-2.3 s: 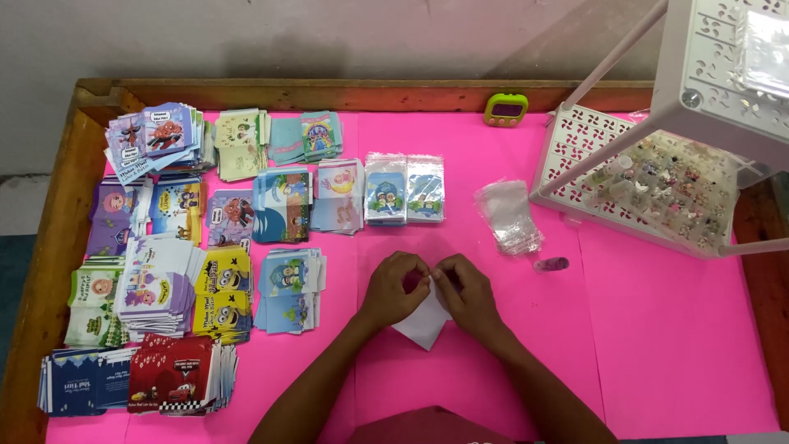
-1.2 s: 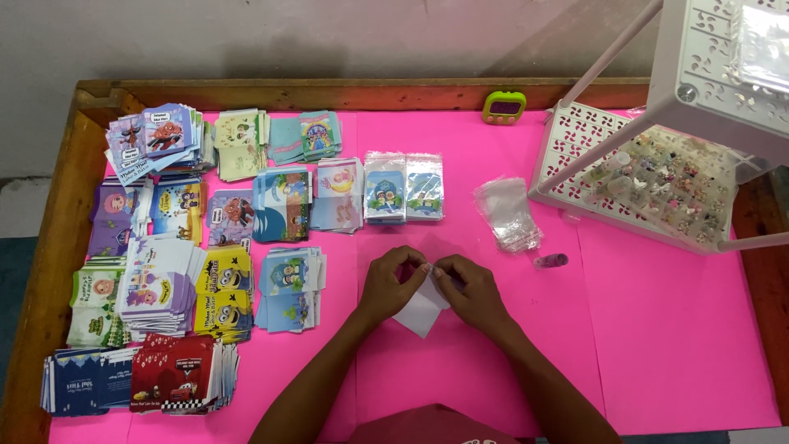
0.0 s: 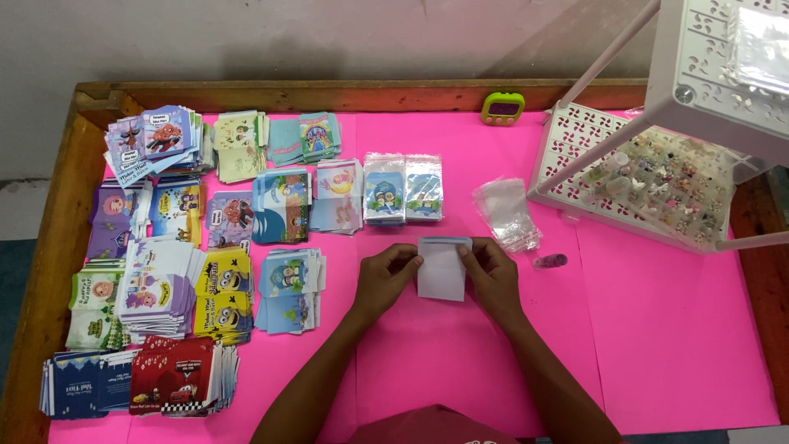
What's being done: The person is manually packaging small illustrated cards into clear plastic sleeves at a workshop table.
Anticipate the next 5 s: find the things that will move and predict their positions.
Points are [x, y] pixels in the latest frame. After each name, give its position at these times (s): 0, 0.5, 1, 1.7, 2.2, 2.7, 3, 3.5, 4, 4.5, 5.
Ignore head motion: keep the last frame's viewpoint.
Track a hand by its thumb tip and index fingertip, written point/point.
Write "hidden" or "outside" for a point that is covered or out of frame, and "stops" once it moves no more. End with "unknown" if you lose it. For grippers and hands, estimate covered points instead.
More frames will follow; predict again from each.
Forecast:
blue illustrated card envelope: [443, 269] [435, 251] [446, 247] [445, 244] [446, 245] [439, 242] [431, 237] [441, 275] [436, 285] [435, 295] [438, 298]
left hand: [418, 257]/[420, 250] [412, 252]/[411, 243] [421, 263]/[426, 252] [430, 265]/[422, 256] [432, 266]/[425, 258] [425, 264]/[419, 253] [417, 259]/[414, 251] [416, 257]/[424, 255] [428, 266]/[426, 261] [432, 271]/[433, 268] [437, 271]/[439, 270]
right hand: [463, 249]/[461, 248] [450, 262]/[446, 251] [447, 258]/[458, 247] [436, 272]/[466, 235] [438, 273]/[469, 235] [464, 255]/[495, 226] [480, 246]/[507, 225] [447, 261]/[444, 254] [443, 271]/[440, 263] [441, 274]/[435, 283] [440, 272]/[441, 286]

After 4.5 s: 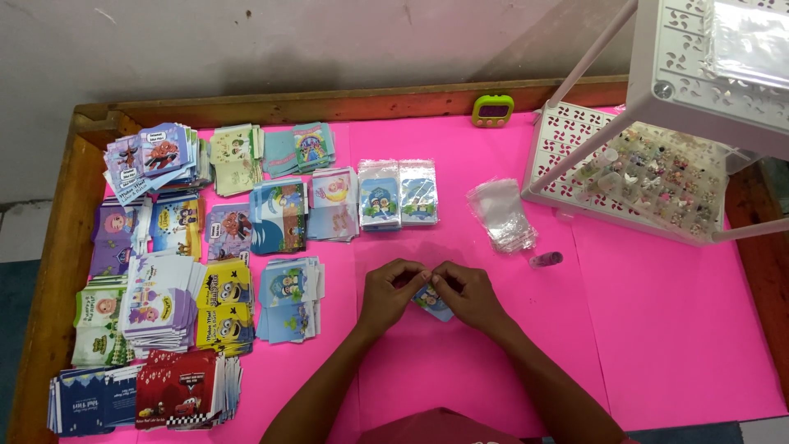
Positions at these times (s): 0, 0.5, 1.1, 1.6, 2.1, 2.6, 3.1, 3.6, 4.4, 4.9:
blue illustrated card envelope: [432, 297] [435, 300] [435, 301] [433, 303] [402, 268] [432, 258] [441, 253] [435, 247] [439, 277] [439, 277]
left hand: [428, 273]/[428, 270] [432, 273]/[434, 272] [429, 271]/[432, 270] [432, 274]/[432, 272] [381, 247]/[387, 250] [418, 265]/[417, 256] [424, 267]/[421, 253] [418, 265]/[409, 247] [419, 275]/[410, 251] [433, 278]/[430, 253]
right hand: [436, 276]/[431, 285] [436, 274]/[437, 288] [436, 275]/[435, 286] [436, 277]/[437, 285] [444, 275]/[448, 281] [443, 263]/[443, 257] [432, 273]/[449, 243] [452, 263]/[475, 237] [468, 240]/[492, 221] [463, 243]/[481, 221]

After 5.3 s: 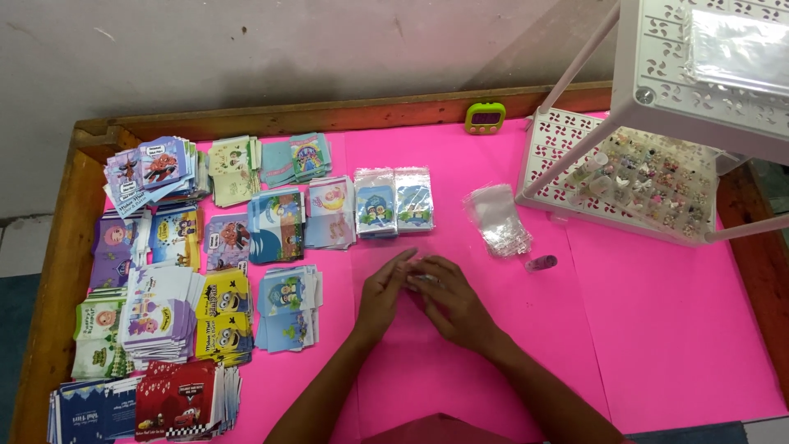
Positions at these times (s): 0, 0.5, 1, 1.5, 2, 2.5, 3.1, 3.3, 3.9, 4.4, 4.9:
blue illustrated card envelope: [428, 281] [428, 280] [448, 264] [431, 276] [419, 263] [413, 266] [416, 260] stops
clear plastic sleeve: [412, 268] [396, 254] [387, 259] [390, 261] [390, 263] [409, 266] [417, 261] [418, 261] [423, 258] stops
left hand: [402, 262]/[414, 247] [384, 256]/[383, 235] [391, 258]/[393, 242] [404, 265]/[409, 249] [397, 261]/[395, 246] [414, 268]/[411, 255] [414, 267]/[410, 257] [418, 269]/[410, 258] [413, 269]/[412, 264] [399, 261]/[399, 256] [404, 262]/[403, 258]
right hand: [420, 294]/[407, 277] [422, 288]/[429, 263] [457, 259]/[462, 247] [437, 268]/[435, 254] [441, 267]/[450, 242] [437, 269]/[450, 248] [443, 266]/[458, 245] [443, 266]/[459, 246] [444, 265]/[462, 251] [445, 265]/[462, 250] [446, 263]/[466, 244]

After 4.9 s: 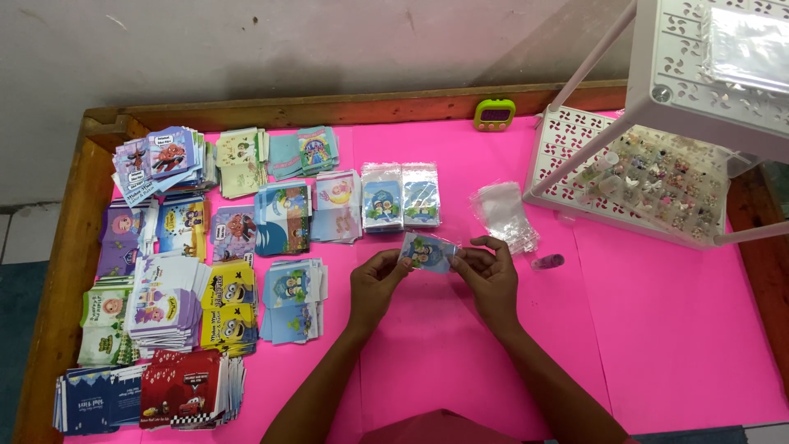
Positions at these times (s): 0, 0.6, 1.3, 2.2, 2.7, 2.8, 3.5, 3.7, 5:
left hand: [412, 259]/[410, 254] [410, 261]/[409, 256] [430, 272]/[426, 262] [416, 265]/[413, 258] [410, 261]/[407, 255] [412, 263]/[409, 257] [429, 282]/[418, 253] [426, 280]/[414, 254] [414, 264]/[411, 257]
right hand: [453, 260]/[474, 242] [450, 264]/[473, 241] [447, 266]/[447, 262] [443, 267]/[443, 260] [438, 272]/[449, 252] [451, 260]/[470, 237] [456, 257]/[469, 248] [456, 258]/[468, 237] [453, 258]/[464, 245]

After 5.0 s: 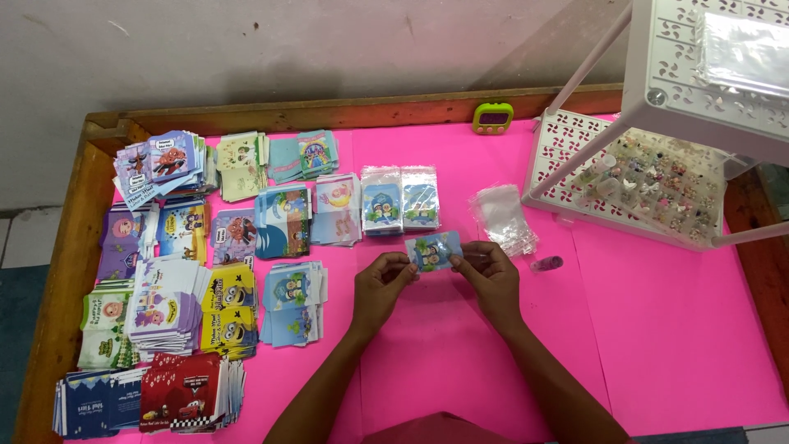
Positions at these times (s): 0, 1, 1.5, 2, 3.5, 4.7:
blue illustrated card envelope: [434, 252] [435, 250] [425, 262] [423, 253] [420, 260] [426, 256]
clear plastic sleeve: [439, 250] [440, 250] [429, 261] [423, 251] [420, 257] [426, 252]
left hand: [414, 267]/[410, 259] [416, 269]/[414, 260] [411, 264]/[408, 247] [408, 266]/[407, 258] [389, 254]/[396, 253] [423, 272]/[421, 261]
right hand: [452, 260]/[464, 247] [456, 259]/[467, 247] [449, 266]/[455, 255] [449, 266]/[454, 250] [443, 272]/[443, 269] [436, 273]/[445, 267]

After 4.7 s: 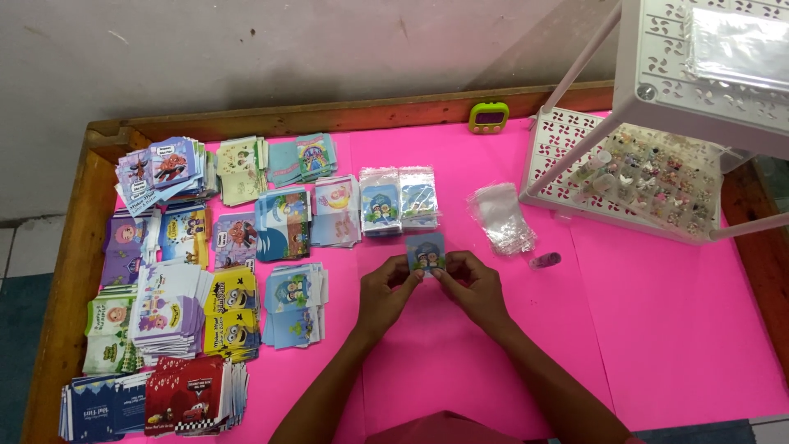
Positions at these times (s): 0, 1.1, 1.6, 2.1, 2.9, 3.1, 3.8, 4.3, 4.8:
blue illustrated card envelope: [425, 255] [436, 223] [414, 207] stops
clear plastic sleeve: [425, 252] [436, 218] [414, 201] stops
left hand: [423, 271]/[421, 260] [396, 258]/[397, 251] [399, 261]/[402, 253] [400, 261]/[404, 254] [401, 261]/[405, 254] [402, 262]/[406, 255] [416, 280]/[406, 291] [328, 297]/[306, 291] [308, 292]/[307, 293]
right hand: [436, 272]/[444, 266] [449, 246]/[459, 233] [427, 222]/[435, 213] [413, 229]/[409, 218] [423, 229]/[426, 195] [421, 228]/[426, 192] [397, 341]/[393, 332] [409, 328]/[427, 337] [410, 324]/[428, 336]

